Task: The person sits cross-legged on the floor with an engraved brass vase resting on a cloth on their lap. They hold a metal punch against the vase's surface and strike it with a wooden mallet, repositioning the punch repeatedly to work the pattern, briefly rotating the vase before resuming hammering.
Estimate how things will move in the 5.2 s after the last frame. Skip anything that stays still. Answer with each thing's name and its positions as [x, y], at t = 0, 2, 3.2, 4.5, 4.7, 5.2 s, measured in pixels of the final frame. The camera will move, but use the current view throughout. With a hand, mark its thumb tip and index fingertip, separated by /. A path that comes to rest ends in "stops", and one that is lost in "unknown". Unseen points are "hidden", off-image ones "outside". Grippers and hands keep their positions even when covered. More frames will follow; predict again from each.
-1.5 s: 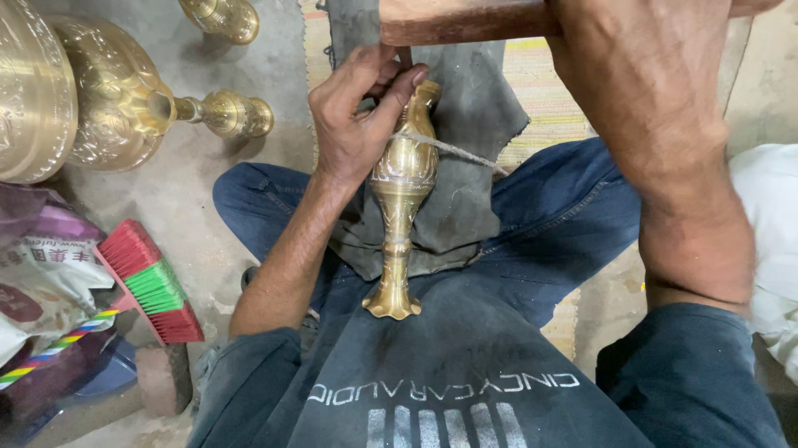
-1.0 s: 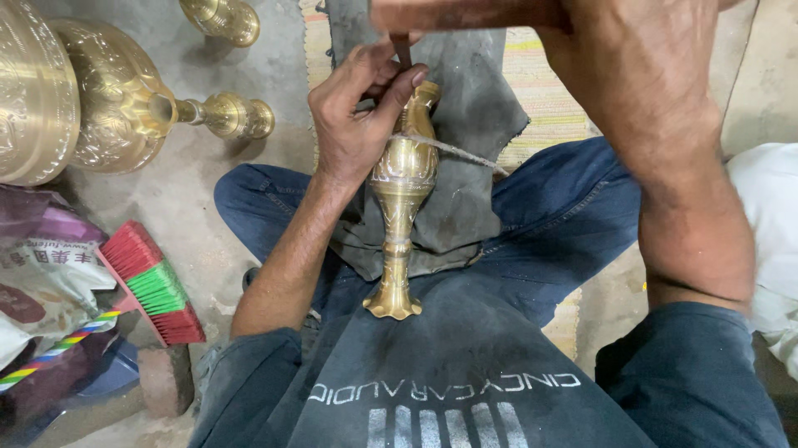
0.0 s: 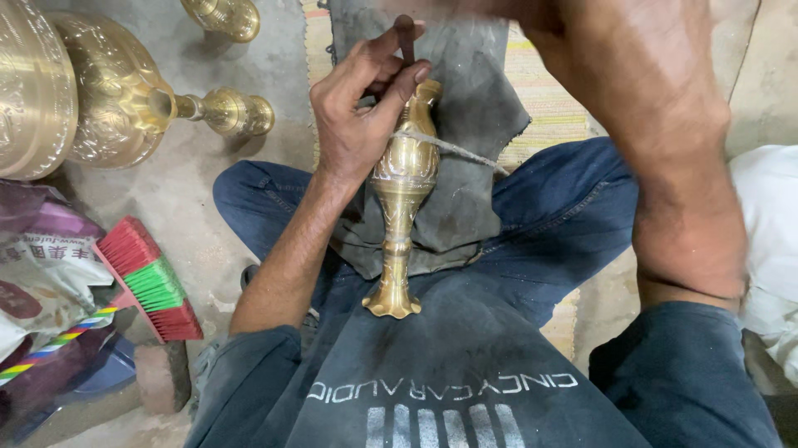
small engraved brass vase with fluted mouth: [403, 190] [403, 190] [403, 190] [404, 181] [408, 177] [415, 158]
dark metal punch: [407, 45] [407, 41] [409, 46] [339, 190] [355, 195] [375, 136]
wooden mallet stick: [499, 7] [530, 4] [504, 9] [449, 287] [441, 288] [446, 283]
left hand: [423, 71]/[406, 33] [423, 67]/[410, 22] [422, 70]/[407, 38] [346, 188]/[341, 167] [367, 196]/[360, 175] [381, 152]/[381, 125]
right hand: [557, 22]/[570, 20] [549, 5]/outside [550, 23]/[566, 13] [442, 289]/[433, 247] [443, 291]/[424, 258] [442, 276]/[430, 254]

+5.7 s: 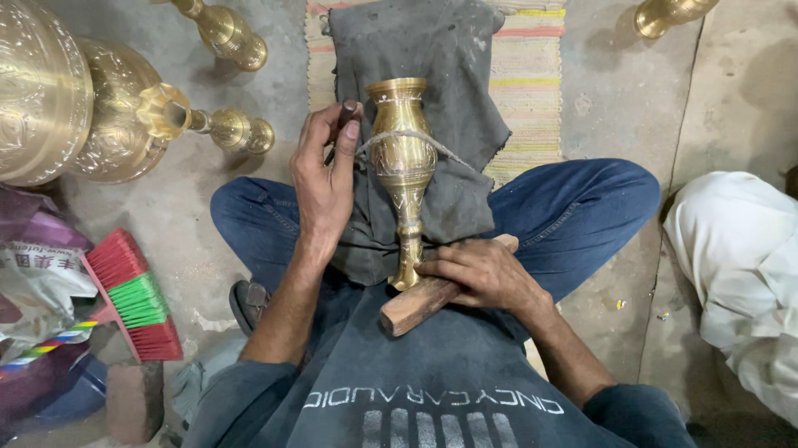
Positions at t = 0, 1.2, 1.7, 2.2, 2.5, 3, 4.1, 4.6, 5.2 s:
dark metal punch: [348, 117] [369, 129] [360, 124] [376, 51] [445, 67] [447, 72] [443, 72] [443, 57] [462, 79]
wooden mallet stick: [439, 290] [473, 67] [461, 64] [459, 70] [485, 75] [506, 90] [516, 76] [529, 78] [566, 94]
left hand: [354, 125]/[353, 108] [373, 143]/[367, 128] [370, 137]/[362, 128] [394, 83]/[391, 51] [440, 94]/[443, 51] [443, 103]/[444, 61] [444, 96]/[445, 55] [440, 91]/[443, 54] [447, 101]/[461, 68]
right hand: [444, 297]/[422, 264] [432, 105]/[445, 79] [428, 93]/[439, 72] [426, 99]/[442, 57] [452, 97]/[477, 81] [497, 123]/[521, 67] [529, 107]/[546, 85] [530, 104]/[554, 86] [527, 103]/[552, 88]

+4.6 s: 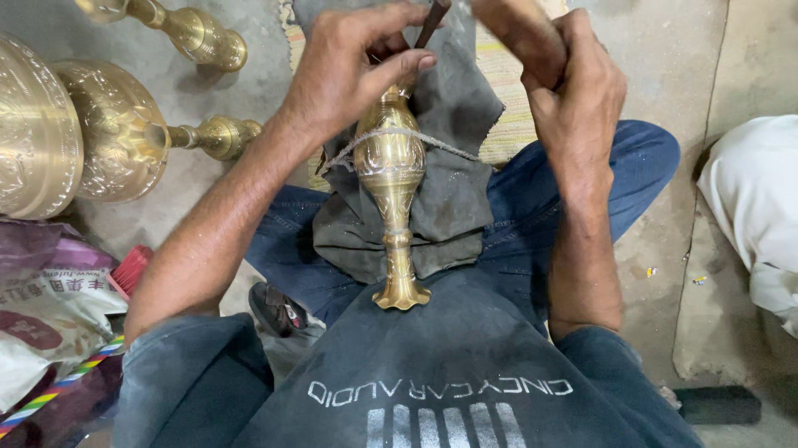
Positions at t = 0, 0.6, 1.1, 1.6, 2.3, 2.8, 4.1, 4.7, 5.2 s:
dark metal punch: [429, 29] [453, 50] [453, 44] [445, 40] [446, 38] [442, 38] [421, 30] stops
wooden mallet stick: [530, 37] [575, 49] [545, 45] [525, 44] [529, 42] [547, 38] [550, 10] [581, 15] [536, 13]
left hand: [430, 67]/[429, 25] [439, 77]/[450, 37] [444, 73]/[452, 37] [439, 67]/[442, 28] [437, 68]/[442, 27] [433, 70]/[435, 33] [421, 63]/[425, 20] [429, 60]/[430, 22] [429, 61]/[433, 21]
right hand: [534, 67]/[559, 43] [530, 65]/[559, 44] [522, 81]/[553, 73] [536, 74]/[557, 59] [536, 73]/[558, 56] [528, 68]/[566, 53] [565, 35]/[584, 7] [553, 22]/[591, 17] [571, 38]/[586, 14]

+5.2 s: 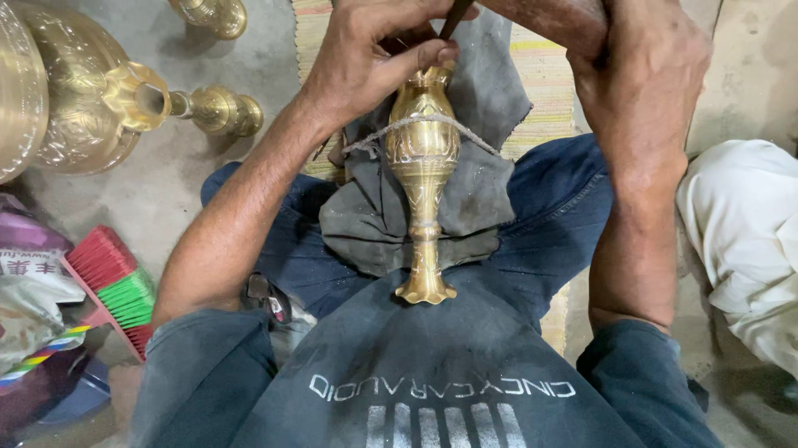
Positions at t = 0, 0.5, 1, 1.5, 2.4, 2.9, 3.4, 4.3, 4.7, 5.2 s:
dark metal punch: [450, 24] [439, 24] [452, 21] [442, 24] [434, 26] [430, 33] [428, 34] [349, 25] [424, 28] [431, 30]
wooden mallet stick: [561, 17] [581, 18] [580, 14] [601, 15] [586, 17] [537, 16] [543, 12] [464, 40] [497, 32] [625, 20]
left hand: [449, 53]/[459, 13] [436, 54]/[447, 15] [446, 50]/[459, 13] [439, 48]/[454, 12] [438, 55]/[444, 14] [435, 55]/[437, 17] [433, 59]/[436, 13] [368, 45]/[357, 11] [433, 53]/[428, 10] [433, 60]/[432, 16]
right hand: [590, 46]/[610, 25] [591, 43]/[616, 20] [604, 54]/[622, 30] [606, 36]/[629, 24] [591, 47]/[614, 22] [607, 37]/[615, 21] [602, 33]/[611, 19] [441, 80]/[443, 76] [465, 61]/[485, 24] [585, 31]/[612, 33]

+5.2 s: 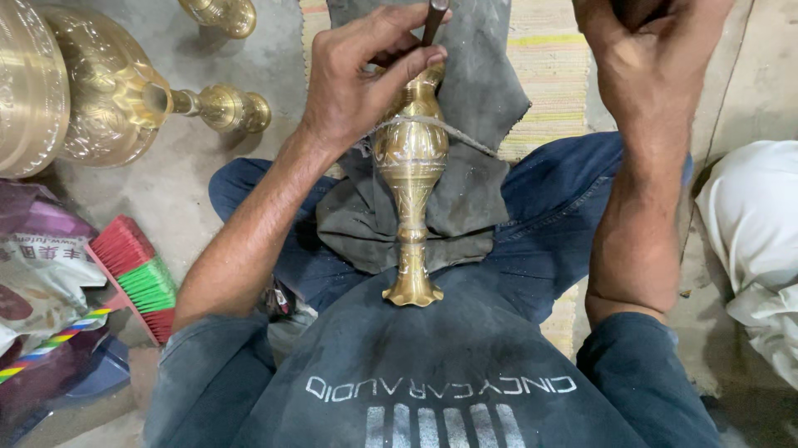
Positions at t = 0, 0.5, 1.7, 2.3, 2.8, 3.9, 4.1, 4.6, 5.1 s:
dark metal punch: [431, 26] [434, 24] [449, 41] [446, 26] [441, 27] [433, 28] [430, 26] [432, 27] [406, 31]
wooden mallet stick: [638, 12] [547, 15] [544, 24] [600, 19] [580, 18] [598, 13] [578, 13] [595, 12] [461, 37]
left hand: [434, 57]/[431, 12] [435, 54]/[430, 3] [444, 71]/[446, 28] [441, 57]/[446, 12] [434, 56]/[440, 19] [433, 55]/[437, 19] [428, 56]/[433, 19] [430, 55]/[431, 17] outside
right hand: [596, 25]/[623, 27] [577, 29]/[607, 18] [585, 40]/[612, 12] [576, 34]/[609, 12] [577, 38]/[606, 9] [595, 40]/[613, 14] [593, 36]/[618, 9] [588, 32]/[600, 16] [444, 74]/[466, 35]

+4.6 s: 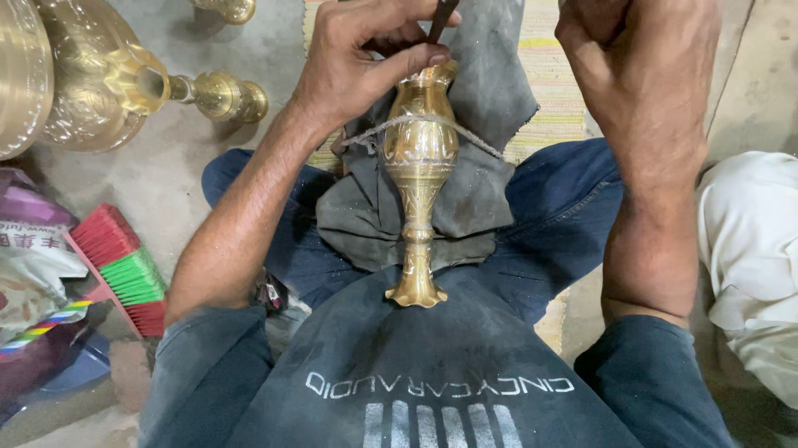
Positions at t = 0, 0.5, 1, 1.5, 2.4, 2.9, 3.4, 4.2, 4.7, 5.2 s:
dark metal punch: [440, 24] [412, 26] outside [445, 21] [461, 29] [465, 28] [409, 16] [477, 32] [473, 25] [473, 23]
wooden mallet stick: [603, 17] [467, 35] [551, 44] [539, 49] [564, 33] [567, 39] [560, 40] [572, 29] [555, 33] [574, 31]
left hand: [437, 52]/[440, 13] outside outside [444, 53]/outside [452, 63]/[454, 12] [454, 62]/[461, 2] [421, 18]/[412, 12] [466, 62]/[476, 18] [464, 59]/[471, 14] [458, 59]/[469, 10]
right hand: [595, 37]/[608, 22] [449, 72]/[472, 33] [507, 62]/[522, 41] [511, 72]/[543, 56] [557, 41]/[594, 45] [561, 56]/[600, 29] [569, 72]/[594, 48] [562, 46]/[597, 38] [563, 67]/[594, 50] [567, 65]/[602, 33]

